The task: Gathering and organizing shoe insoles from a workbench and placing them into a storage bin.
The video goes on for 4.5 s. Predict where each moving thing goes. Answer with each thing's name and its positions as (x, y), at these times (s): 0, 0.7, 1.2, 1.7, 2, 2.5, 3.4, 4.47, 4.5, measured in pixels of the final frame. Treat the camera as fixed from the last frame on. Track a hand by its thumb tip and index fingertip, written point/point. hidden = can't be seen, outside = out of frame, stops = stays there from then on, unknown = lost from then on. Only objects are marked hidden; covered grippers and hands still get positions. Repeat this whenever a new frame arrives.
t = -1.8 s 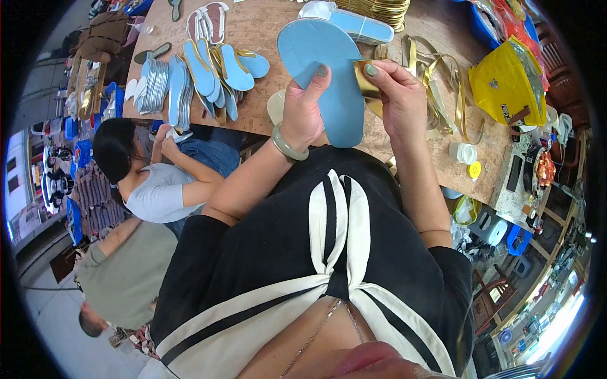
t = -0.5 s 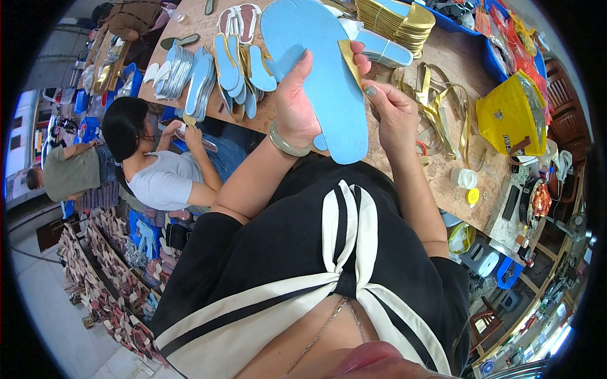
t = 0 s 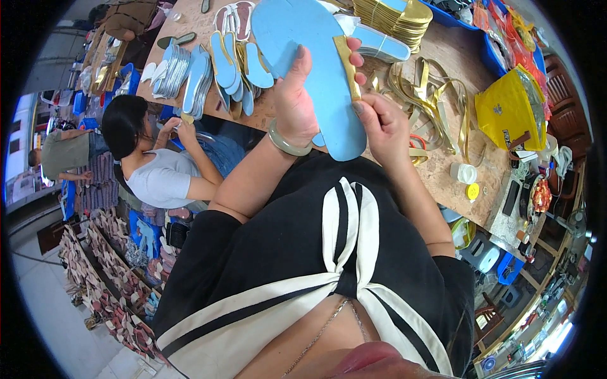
light blue insole: (318, 74) (345, 67) (287, 57) (283, 55) (319, 52) (280, 68) (362, 101) (341, 97) (342, 97)
gold trim strip: (348, 68) (365, 88) (322, 49) (321, 47) (354, 49) (359, 73) (381, 43) (328, 23) (329, 23)
left hand: (295, 48)/(341, 38) (348, 69)/(361, 70) (312, 60)/(325, 32) (310, 57)/(328, 37) (359, 94)/(362, 81) (349, 89)/(345, 45) (385, 69)/(390, 61) (347, 55)/(351, 47) (348, 56)/(352, 47)
right hand: (357, 103)/(354, 99) (360, 58)/(356, 77) (360, 92)/(356, 87) (361, 104)/(356, 99) (373, 105)/(369, 96) (376, 80)/(377, 75) (414, 51)/(412, 35) (361, 97)/(356, 91) (359, 98)/(355, 93)

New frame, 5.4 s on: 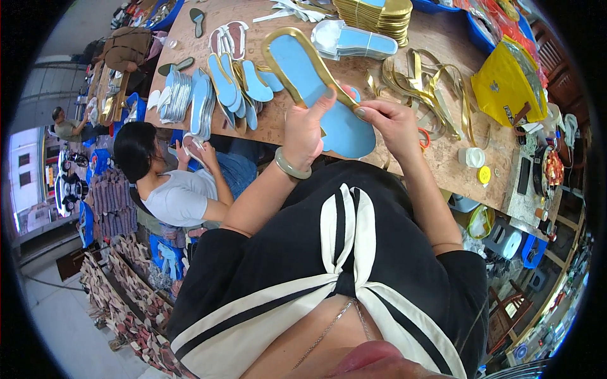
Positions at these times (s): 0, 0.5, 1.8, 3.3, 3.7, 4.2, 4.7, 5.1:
light blue insole: (321, 95) (325, 90) (326, 92) (337, 91) (350, 91) (329, 109) (329, 132) (337, 128)
gold trim strip: (296, 34) (309, 31) (307, 46) (318, 37) (332, 31) (330, 63) (348, 99) (352, 75)
orange-handled scissors: (422, 137) (422, 137) (405, 135) (414, 152) stops
left hand: (329, 91)/(336, 84) (335, 103)/(347, 87) (325, 94)/(333, 91) (338, 100)/(350, 88) (357, 100)/(369, 89) (311, 60)/(316, 62) (338, 58)/(351, 64) (351, 68)/(360, 62)
right hand: (360, 110)/(356, 108) (352, 103)/(349, 101) (413, 145)/(414, 128) (415, 151)/(417, 146) (369, 107)/(362, 112) (351, 110)/(348, 112) (344, 59)/(326, 51) (364, 59)/(340, 47)

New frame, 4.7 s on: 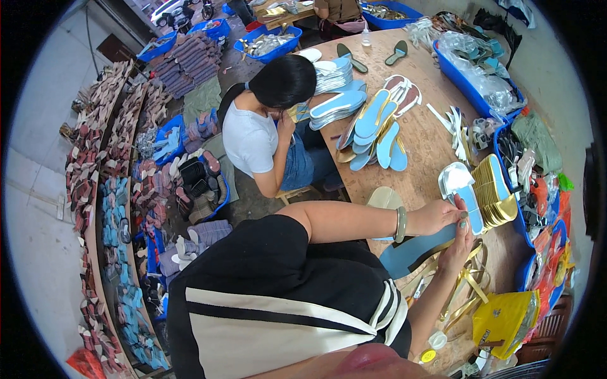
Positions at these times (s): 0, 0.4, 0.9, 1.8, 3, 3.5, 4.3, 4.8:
light blue insole: (420, 248) (426, 252) (431, 255) (428, 256) (446, 218) (377, 124) (371, 124) (371, 124)
light blue insole: (405, 227) (405, 227) (405, 227) (405, 227) (405, 227) (405, 227) (405, 227) (434, 247)
gold trim strip: (446, 244) (463, 237) (469, 236) (463, 236) (491, 203) (389, 108) stops
gold trim strip: (442, 278) (442, 278) (442, 278) (442, 278) (442, 278) (442, 278) (442, 278) (431, 287)
left hand: (463, 215)/(461, 223) (461, 228)/(464, 228) (461, 233)/(466, 235) (455, 232)/(454, 243) (420, 212)/(426, 222) (372, 131)/(365, 126) (385, 228)/(388, 225) (376, 241)/(380, 238)
right hand: (467, 221)/(461, 201) (474, 234)/(470, 210) (482, 243)/(473, 217) (471, 243)/(463, 223) (437, 235)/(429, 233) (410, 261)/(409, 255) (415, 309)/(415, 307) (396, 292)/(401, 296)

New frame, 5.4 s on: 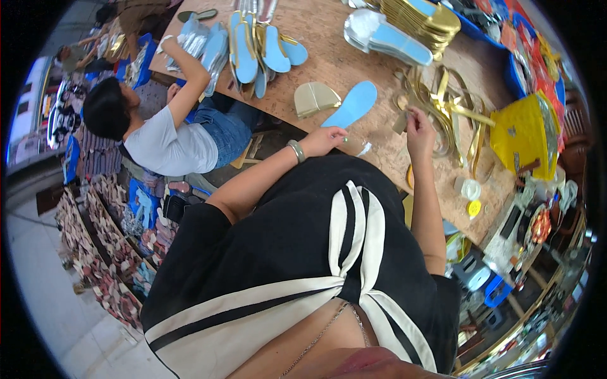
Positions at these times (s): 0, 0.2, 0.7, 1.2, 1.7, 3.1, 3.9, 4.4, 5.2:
light blue insole: (350, 107) (358, 113) (358, 113) (380, 116) (374, 75) (315, 75) (331, 75) (351, 86) (384, 88)
gold trim strip: (403, 120) (404, 102) (434, 130) (426, 128) (400, 139) (381, 66) (377, 77) (394, 91) (412, 117)
left hand: (342, 142)/(345, 138) (346, 137)/(350, 124) (342, 137)/(335, 119) (368, 134)/(371, 128) (373, 127)/(379, 94) (292, 54)/(300, 39) (321, 53)/(324, 32) (332, 77)/(338, 53) (380, 100)/(400, 91)
right hand: (409, 120)/(409, 116) (408, 116)/(400, 99) (438, 136)/(441, 126) (429, 132)/(426, 130) (395, 140)/(391, 134) (378, 57)/(375, 46) (374, 57)/(369, 52) (384, 80)/(384, 82) (411, 84)/(405, 82)

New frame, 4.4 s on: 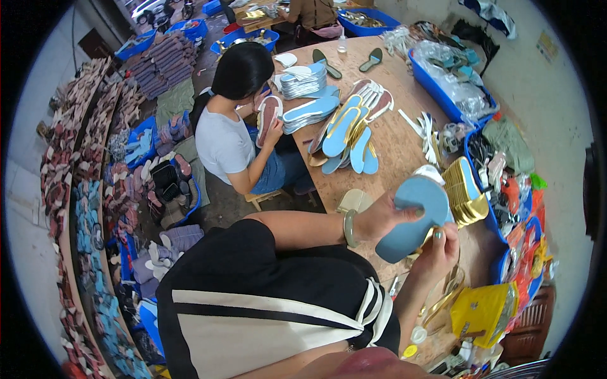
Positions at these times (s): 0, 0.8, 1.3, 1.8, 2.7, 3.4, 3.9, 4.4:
light blue insole: (414, 220) (428, 233) (420, 209) (422, 210) (428, 224) (429, 217) (426, 186) (435, 189)
gold trim strip: (430, 237) (427, 259) (437, 224) (441, 223) (436, 245) (437, 241) (443, 204) (451, 207)
left hand: (421, 213)/(430, 201) (434, 241)/(442, 241) (425, 203)/(447, 202) (424, 208)/(448, 205) (429, 230)/(439, 224) (418, 252)/(429, 245) (431, 212)/(445, 208) (438, 228)/(445, 213)
right hand: (437, 230)/(436, 231) (448, 240)/(445, 237) (439, 234)/(437, 226) (429, 246)/(423, 238) (436, 244)/(430, 254) (449, 235)/(444, 221) (431, 245)/(432, 239) (427, 245)/(425, 239)

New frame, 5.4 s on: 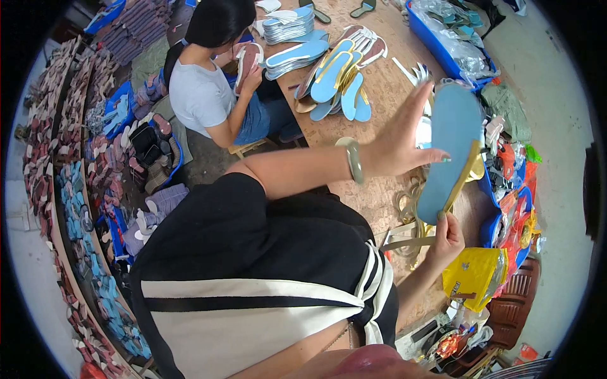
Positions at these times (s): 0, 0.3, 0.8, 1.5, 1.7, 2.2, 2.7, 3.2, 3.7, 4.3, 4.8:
light blue insole: (451, 153) (438, 170) (410, 202) (425, 195) (415, 198) (413, 188) (417, 178) (414, 165) (409, 168) (407, 182) (401, 179)
gold trim strip: (461, 178) (459, 186) (456, 201) (461, 163) (452, 168) (450, 147) (451, 140) (448, 121) (449, 136) (443, 159) (441, 156)
left hand: (451, 175)/(455, 138) (411, 191)/(405, 185) (443, 215)/(443, 209) (458, 183)/(464, 184) (450, 189)/(456, 177) (447, 175)/(454, 156) (424, 188)/(434, 181) (426, 178)/(435, 173) (408, 178)/(407, 172) (404, 194)/(413, 196) (395, 192)/(400, 192)
right hand: (437, 217)/(438, 214) (419, 195)/(430, 184) (468, 213)/(474, 209) (441, 201)/(444, 193) (431, 199)/(432, 191) (419, 198)/(419, 193) (428, 196)/(426, 188) (417, 203)/(416, 197) (406, 195)/(402, 195) (417, 209)/(417, 196) (414, 236)/(419, 232)

